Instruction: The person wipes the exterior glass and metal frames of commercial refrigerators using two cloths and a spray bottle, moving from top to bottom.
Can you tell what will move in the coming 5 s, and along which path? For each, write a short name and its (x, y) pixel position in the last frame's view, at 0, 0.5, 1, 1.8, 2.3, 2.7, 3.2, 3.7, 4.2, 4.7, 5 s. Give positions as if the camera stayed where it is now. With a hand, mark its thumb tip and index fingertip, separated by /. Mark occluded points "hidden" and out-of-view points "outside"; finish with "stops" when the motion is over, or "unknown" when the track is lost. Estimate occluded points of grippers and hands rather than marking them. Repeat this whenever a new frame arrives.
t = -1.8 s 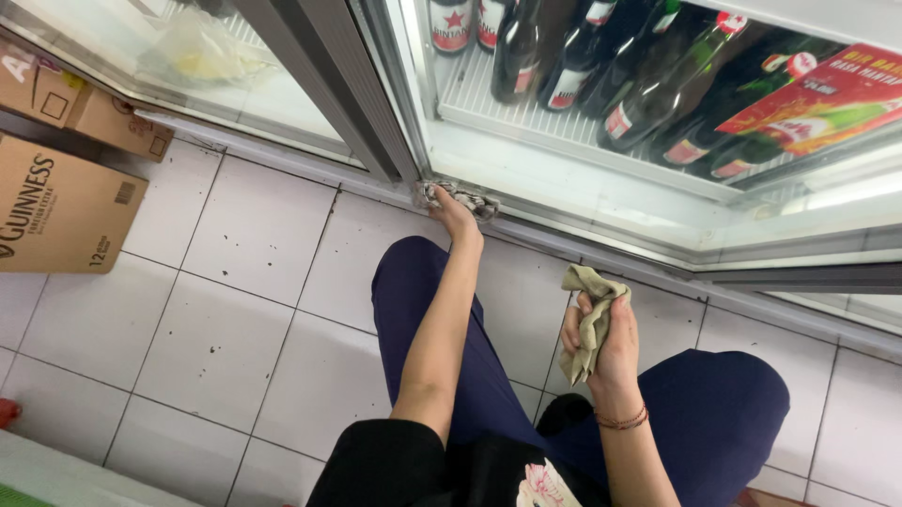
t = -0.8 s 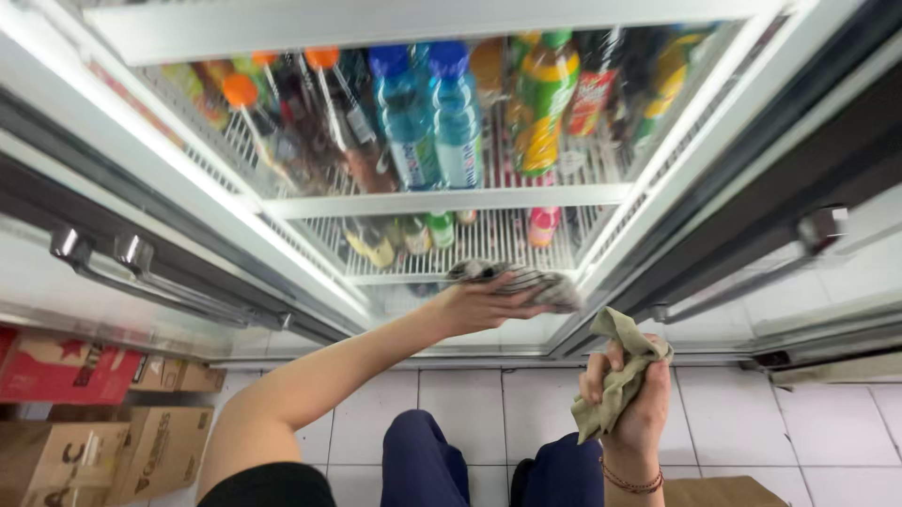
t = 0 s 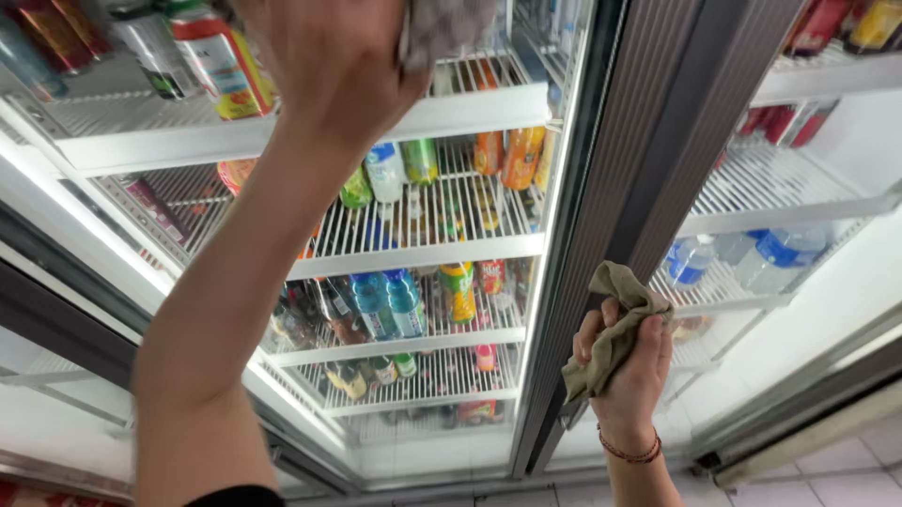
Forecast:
black and white checkered cloth: (448, 25) outside outside outside (190, 343) (309, 362) (414, 346) (466, 476) outside outside outside
olive green cloth: (612, 331) (552, 254) (373, 300) (223, 330) (277, 367) (344, 380) (436, 410) outside outside outside outside
left hand: (434, 60)/(440, 25) outside (68, 53)/outside outside (206, 354)/(207, 333) (311, 375)/(327, 364) (407, 370)/(430, 358) (453, 489)/(457, 453) outside outside outside
right hand: (659, 315)/(623, 297) (590, 275)/(582, 231) (368, 325)/(407, 278) (218, 361)/(256, 313) (264, 385)/(299, 353) (340, 391)/(367, 368) (443, 411)/(456, 398) outside outside outside outside

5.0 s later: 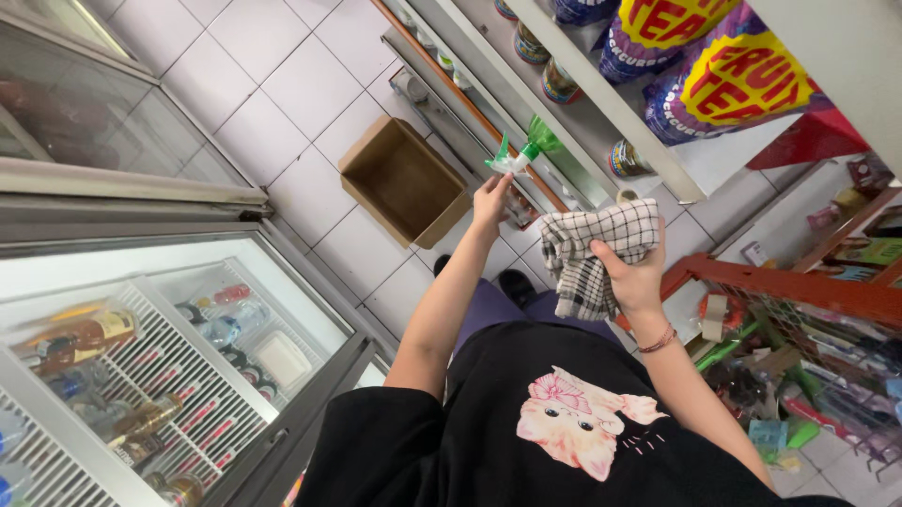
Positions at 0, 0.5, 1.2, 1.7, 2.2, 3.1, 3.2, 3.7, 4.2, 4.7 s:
black and white checkered cloth: (598, 249) (569, 242) (418, 198) (243, 120) (151, 90) outside outside outside outside outside
olive green cloth: (626, 196) (607, 195) hidden hidden hidden outside outside outside outside outside
green spray bottle: (533, 145) (526, 149) (274, 229) (38, 188) outside hidden hidden hidden hidden hidden
left hand: (510, 173)/(502, 177) (499, 176)/(501, 184) (287, 219)/(281, 225) (102, 195)/(103, 210) outside outside unknown
right hand: (594, 241)/(625, 213) (567, 235)/(612, 208) (424, 180)/(407, 165) (222, 71)/(203, 101) (100, 36)/(101, 105) outside outside outside outside outside

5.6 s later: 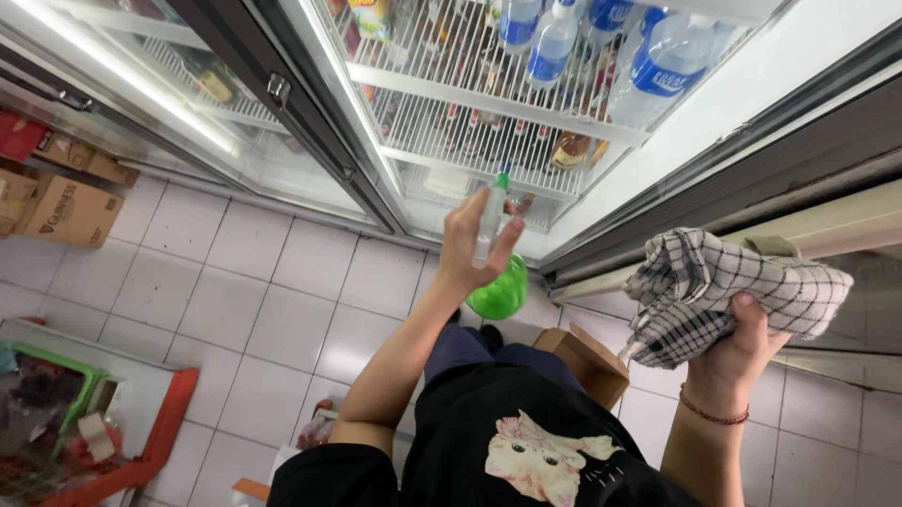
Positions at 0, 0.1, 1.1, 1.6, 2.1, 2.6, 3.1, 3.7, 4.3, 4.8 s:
black and white checkered cloth: (726, 289) (718, 289) (650, 264) (518, 225) (262, 249) (132, 368) (39, 411) (126, 431) (139, 448) (166, 470)
olive green cloth: (771, 246) (758, 243) (674, 218) (525, 174) (235, 206) (78, 345) outside (92, 460) (107, 478) (128, 503)
green spray bottle: (498, 270) (471, 266) (440, 313) (346, 310) (215, 374) (204, 480) outside outside outside outside
left hand: (518, 220)/(508, 208) (484, 217)/(472, 208) (453, 265)/(443, 258) (345, 288)/(341, 294) (243, 375)/(222, 380) (238, 479)/(232, 479) outside outside outside outside/(263, 499)
right hand: (744, 296)/(756, 265) (736, 295)/(748, 265) (665, 266)/(675, 229) (527, 216)/(534, 181) (268, 241)/(260, 210) (125, 352)/(110, 338) (22, 406)/(9, 411) (111, 432)/(108, 439) (128, 450)/(124, 457) (161, 476)/(145, 482)

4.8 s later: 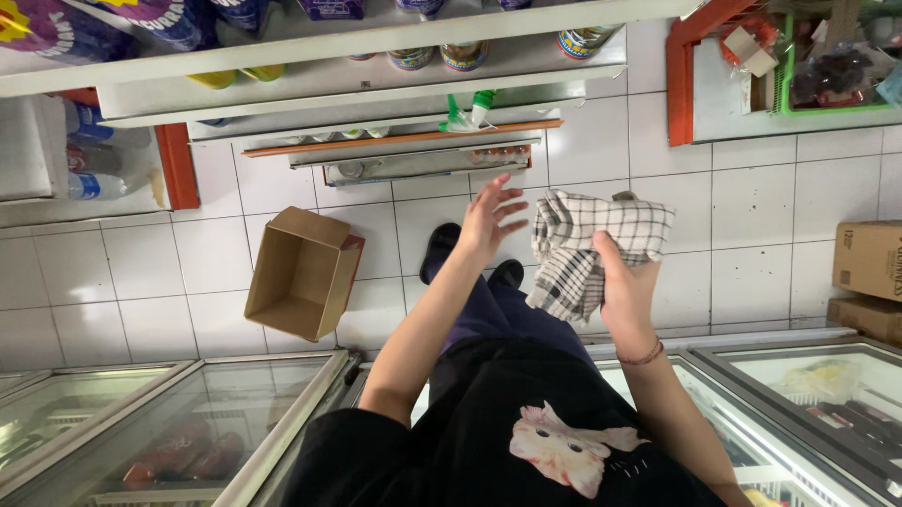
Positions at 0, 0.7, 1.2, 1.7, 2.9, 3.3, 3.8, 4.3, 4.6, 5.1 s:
black and white checkered cloth: (595, 246) (399, 184) (371, 125) (356, 128) (363, 126) (363, 126) (363, 126) hidden hidden hidden
olive green cloth: (624, 196) (505, 227) (428, 222) (412, 217) (437, 221) (530, 269) (728, 494) outside outside outside
left hand: (495, 184)/(506, 177) (398, 196)/(380, 173) (351, 137)/(343, 114) (358, 158)/(360, 120) (404, 200)/(413, 173) (497, 247)/(506, 236) (708, 422)/(734, 425) outside outside outside
right hand: (599, 237)/(617, 214) (504, 212)/(506, 191) (429, 208)/(434, 191) (413, 203)/(421, 185) (465, 214)/(461, 188) (529, 288)/(595, 265) outside outside outside outside

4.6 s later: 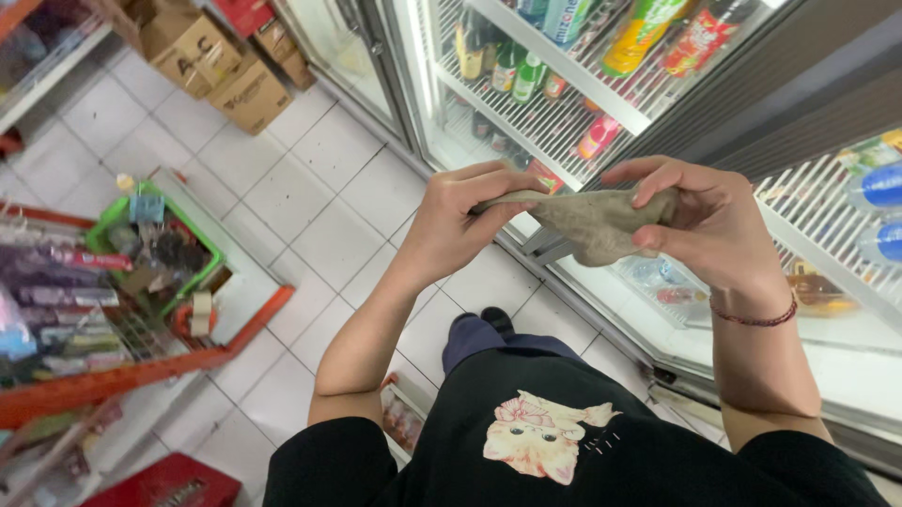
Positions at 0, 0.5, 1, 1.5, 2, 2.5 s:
olive green cloth: (599, 223) (805, 229) outside hidden hidden hidden
left hand: (528, 205)/(541, 185) (662, 133)/(685, 128) unknown
right hand: (630, 236)/(632, 193) outside outside unknown

